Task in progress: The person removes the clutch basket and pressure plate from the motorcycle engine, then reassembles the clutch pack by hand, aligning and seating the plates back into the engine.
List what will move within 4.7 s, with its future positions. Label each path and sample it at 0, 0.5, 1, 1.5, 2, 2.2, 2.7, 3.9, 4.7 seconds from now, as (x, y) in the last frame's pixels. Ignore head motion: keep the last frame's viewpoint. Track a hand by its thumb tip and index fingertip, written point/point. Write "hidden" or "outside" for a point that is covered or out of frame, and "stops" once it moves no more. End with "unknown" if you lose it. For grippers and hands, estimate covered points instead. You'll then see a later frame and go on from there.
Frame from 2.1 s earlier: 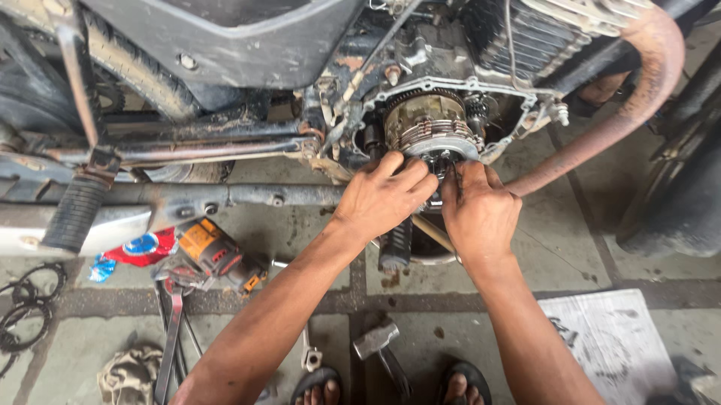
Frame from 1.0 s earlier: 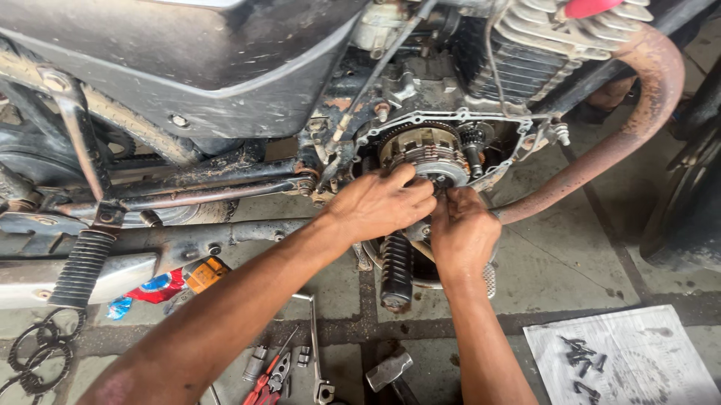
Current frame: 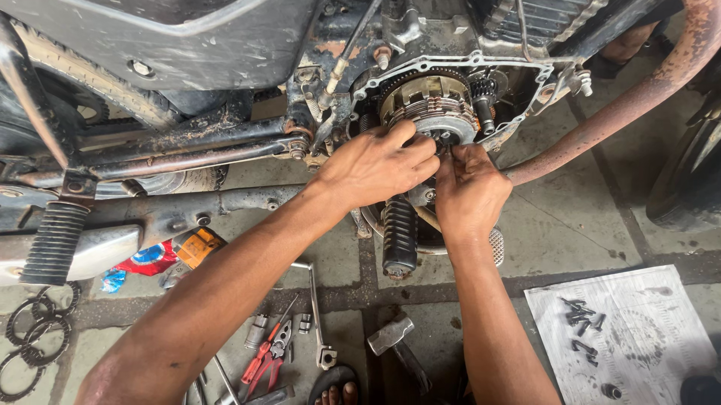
left hand: (405, 163)/(416, 161) (407, 160)/(419, 155) (403, 162)/(410, 159) (398, 157)/(408, 155) (401, 157)/(406, 155) (405, 156)/(410, 154) (405, 158)/(410, 154) (393, 151)/(404, 157) (406, 160)/(413, 157)
right hand: (447, 155)/(454, 154) (445, 154)/(453, 148) (442, 158)/(450, 149) (442, 156)/(450, 146) (442, 155)/(449, 145) (442, 157)/(449, 148) (443, 156)/(450, 149) (445, 150)/(446, 147) (447, 145)/(436, 162)

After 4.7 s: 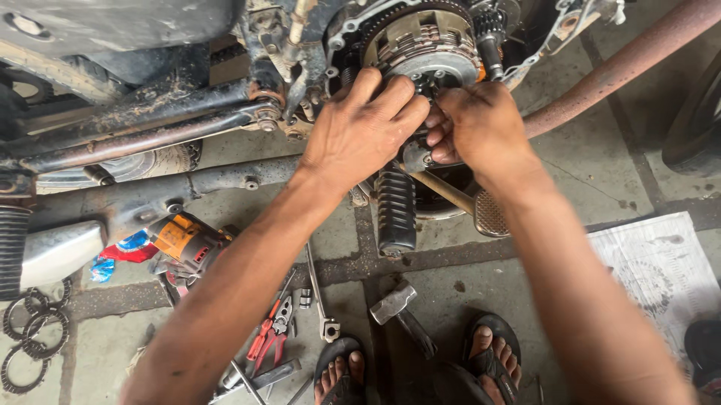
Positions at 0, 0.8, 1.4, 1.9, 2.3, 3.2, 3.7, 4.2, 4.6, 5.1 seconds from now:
clutch pack with silver pressure plate: (428, 70) (429, 68) (428, 73) (432, 73) (433, 71) (421, 84) (416, 80) (414, 80) (418, 77) (419, 76)
left hand: (399, 116)/(406, 112) (407, 115)/(406, 111) (403, 121)/(407, 121) (405, 114)/(411, 113) (403, 116)/(407, 115) (408, 105)/(408, 144) (412, 95)/(421, 120) (401, 100)/(410, 121) (399, 106)/(409, 127) (407, 101)/(414, 122)
right hand: (445, 94)/(433, 116) (444, 95)/(429, 113) (443, 102)/(431, 120) (445, 105)/(428, 115) (450, 96)/(434, 111) (439, 103)/(425, 120) (427, 111)/(414, 138) (433, 102)/(417, 127) (436, 102)/(421, 122) (441, 99)/(439, 123)

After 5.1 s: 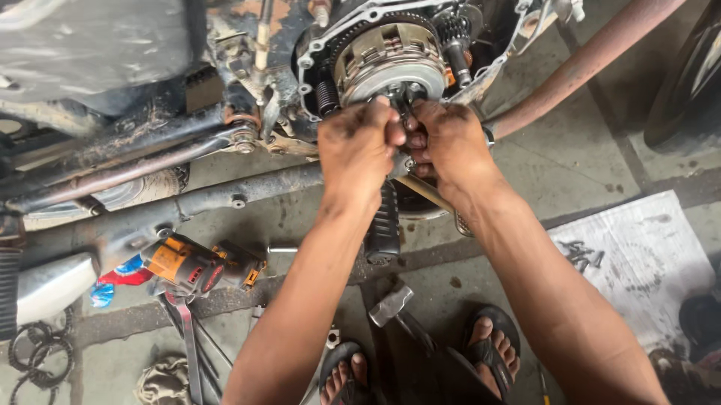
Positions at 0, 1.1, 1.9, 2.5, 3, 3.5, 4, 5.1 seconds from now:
right hand: (417, 102)/(417, 126) (418, 103)/(411, 127) (422, 101)/(417, 122) (418, 106)/(413, 126) (415, 111)/(409, 132) (416, 110)/(410, 130) (412, 113)/(405, 132) (408, 123)/(400, 138)

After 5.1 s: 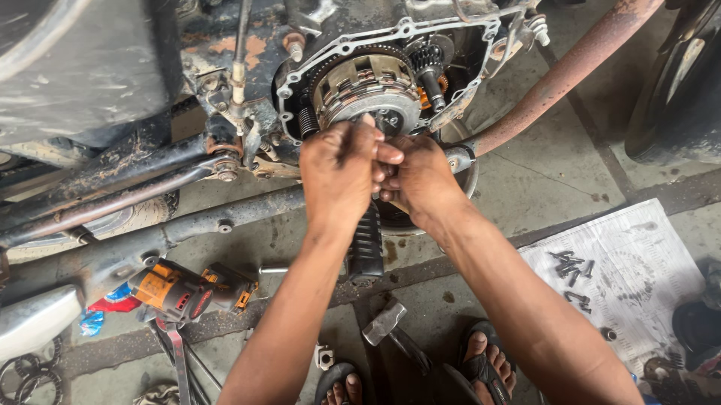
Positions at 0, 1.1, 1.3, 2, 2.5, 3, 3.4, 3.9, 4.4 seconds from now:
left hand: (369, 123)/(380, 142) (368, 124)/(385, 140) (372, 122)/(387, 142) (361, 126)/(376, 144) (357, 123)/(374, 144) (349, 146)/(353, 124) (342, 150)/(354, 131) (344, 140)/(355, 122) (341, 139)/(363, 112)
right hand: (392, 143)/(383, 158) (397, 130)/(386, 149) (398, 132)/(386, 148) (393, 132)/(386, 152) (393, 133)/(384, 151) (382, 138)/(373, 152) (386, 136)/(369, 153) (374, 127)/(358, 146) (374, 128)/(356, 145)

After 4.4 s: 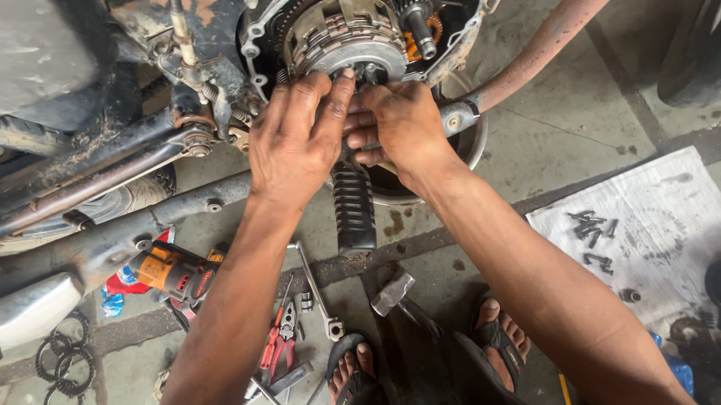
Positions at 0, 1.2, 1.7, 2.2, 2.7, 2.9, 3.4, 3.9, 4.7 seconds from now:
left hand: (329, 101)/(348, 67) (346, 109)/(355, 131) (334, 95)/(351, 110) (333, 88)/(348, 110) (338, 89)/(353, 111) (336, 88)/(353, 112) (343, 79)/(360, 99) (346, 93)/(361, 109) (354, 95)/(368, 116)
right hand: (366, 86)/(347, 108) (368, 73)/(358, 106) (374, 77)/(360, 104) (376, 78)/(369, 106) (380, 76)/(375, 103) (380, 78)/(372, 103) (385, 85)/(382, 109) (377, 68)/(370, 101) (376, 65)/(371, 100)

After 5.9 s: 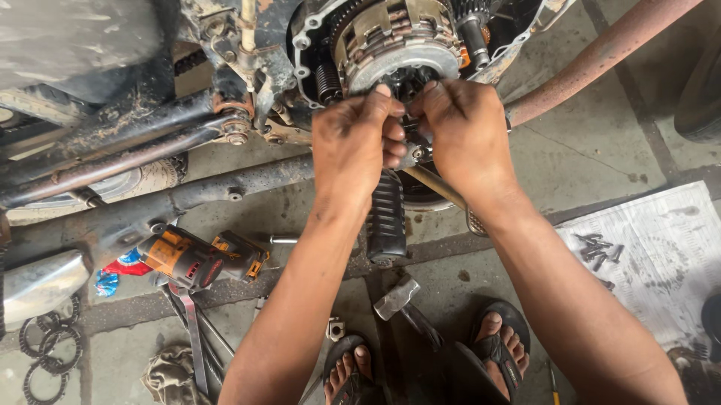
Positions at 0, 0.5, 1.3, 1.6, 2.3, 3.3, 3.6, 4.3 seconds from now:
left hand: (384, 86)/(399, 112) (387, 87)/(393, 111) (382, 96)/(383, 120) (383, 98)/(386, 123) (387, 102)/(389, 122) (389, 93)/(384, 122) (395, 97)/(377, 128) (392, 102)/(371, 123)
right hand: (431, 83)/(420, 111) (430, 83)/(426, 109) (426, 95)/(417, 115) (423, 101)/(419, 118) (429, 101)/(422, 118) (432, 96)/(414, 118) (424, 91)/(419, 117) (428, 98)/(439, 102)

